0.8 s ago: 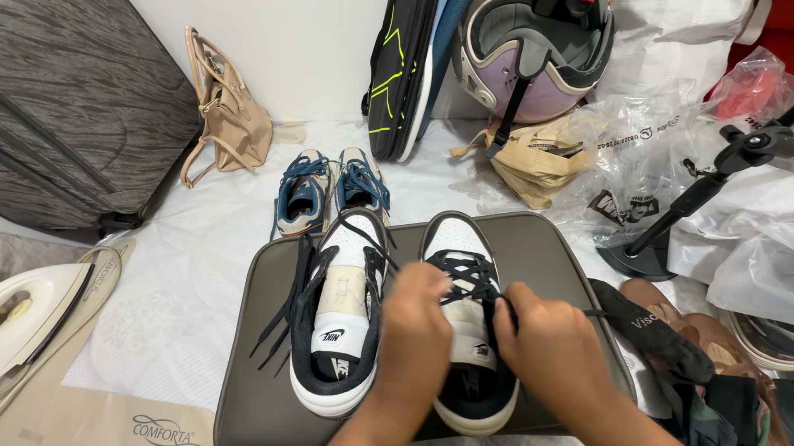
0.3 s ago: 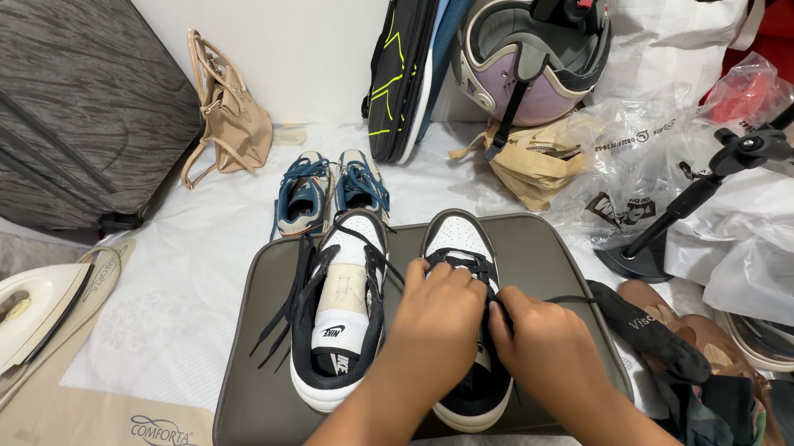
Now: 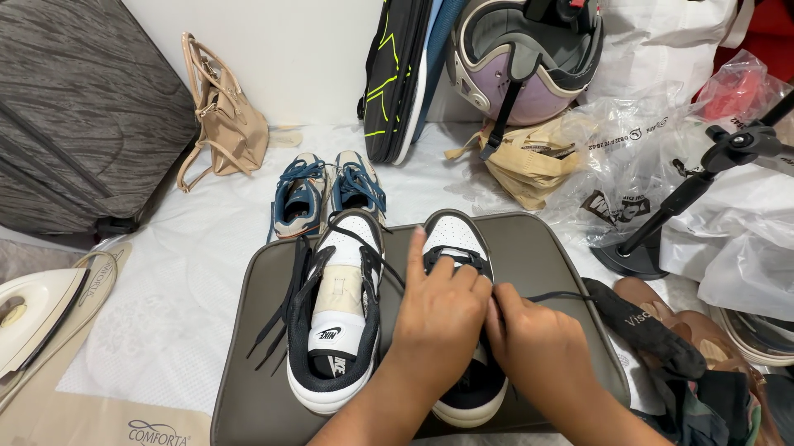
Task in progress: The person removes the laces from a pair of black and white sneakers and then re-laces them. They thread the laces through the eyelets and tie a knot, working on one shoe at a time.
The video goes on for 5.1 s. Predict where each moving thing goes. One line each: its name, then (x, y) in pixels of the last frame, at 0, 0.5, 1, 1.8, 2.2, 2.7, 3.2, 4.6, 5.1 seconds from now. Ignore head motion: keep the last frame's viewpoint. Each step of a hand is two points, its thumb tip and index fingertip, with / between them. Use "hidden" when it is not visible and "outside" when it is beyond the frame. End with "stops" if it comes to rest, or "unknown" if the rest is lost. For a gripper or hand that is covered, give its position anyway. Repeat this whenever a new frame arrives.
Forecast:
black and white sneaker: (462, 316) (461, 292) (446, 303) (445, 303) (448, 305) (442, 305) (441, 307) (462, 309) (466, 315)
black shoelace: (459, 263) (442, 258) (449, 257) (435, 263) (448, 266) (426, 261) (421, 263) (461, 270) (463, 276)
left hand: (476, 301)/(476, 299) (328, 242)/(324, 218) (430, 296)/(446, 283) (426, 304)/(413, 305) (412, 300)/(407, 300) (411, 305)/(409, 301) (413, 322)/(406, 297) (412, 309)/(412, 295) (430, 322)/(428, 311)
right hand: (486, 306)/(503, 311) (496, 280)/(502, 277) (470, 290)/(483, 296) (456, 302)/(444, 280) (502, 247)/(500, 251) (435, 296)/(423, 280) (434, 296)/(440, 284) (543, 296)/(536, 293) (528, 283)/(525, 249)

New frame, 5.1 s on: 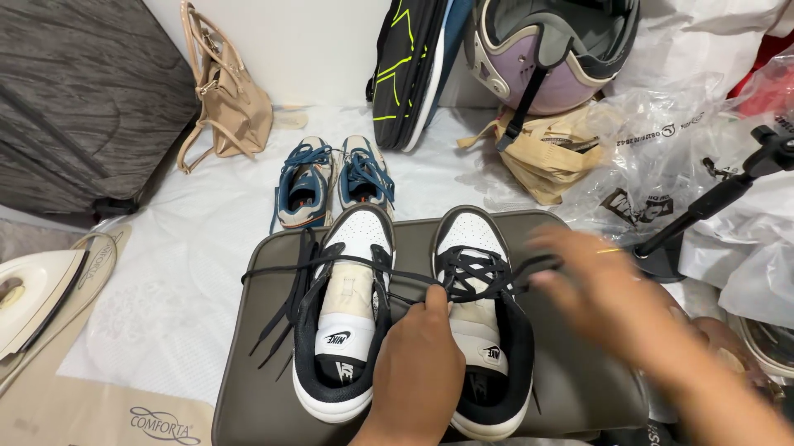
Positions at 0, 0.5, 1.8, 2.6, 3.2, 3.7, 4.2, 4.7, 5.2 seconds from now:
black and white sneaker: (480, 320) (480, 319) (477, 306) (474, 298) (477, 300) (476, 309) stops
black shoelace: (478, 276) (471, 278) (477, 273) (472, 257) (476, 256) (489, 275) (497, 284) (488, 278) (487, 275)
left hand: (442, 325)/(439, 314) (430, 322)/(422, 311) (476, 321)/(466, 283) (498, 297)/(497, 288) (503, 303)/(499, 292) (483, 309)/(492, 305) (489, 310)/(497, 308) (504, 317)/(504, 313) (499, 304)/(490, 319)
right hand: (547, 287)/(546, 251) (517, 308)/(508, 301) (507, 320)/(521, 296) (509, 325)/(518, 289) (509, 323)/(517, 288) (515, 315)/(530, 299) (512, 311)/(529, 321) stops

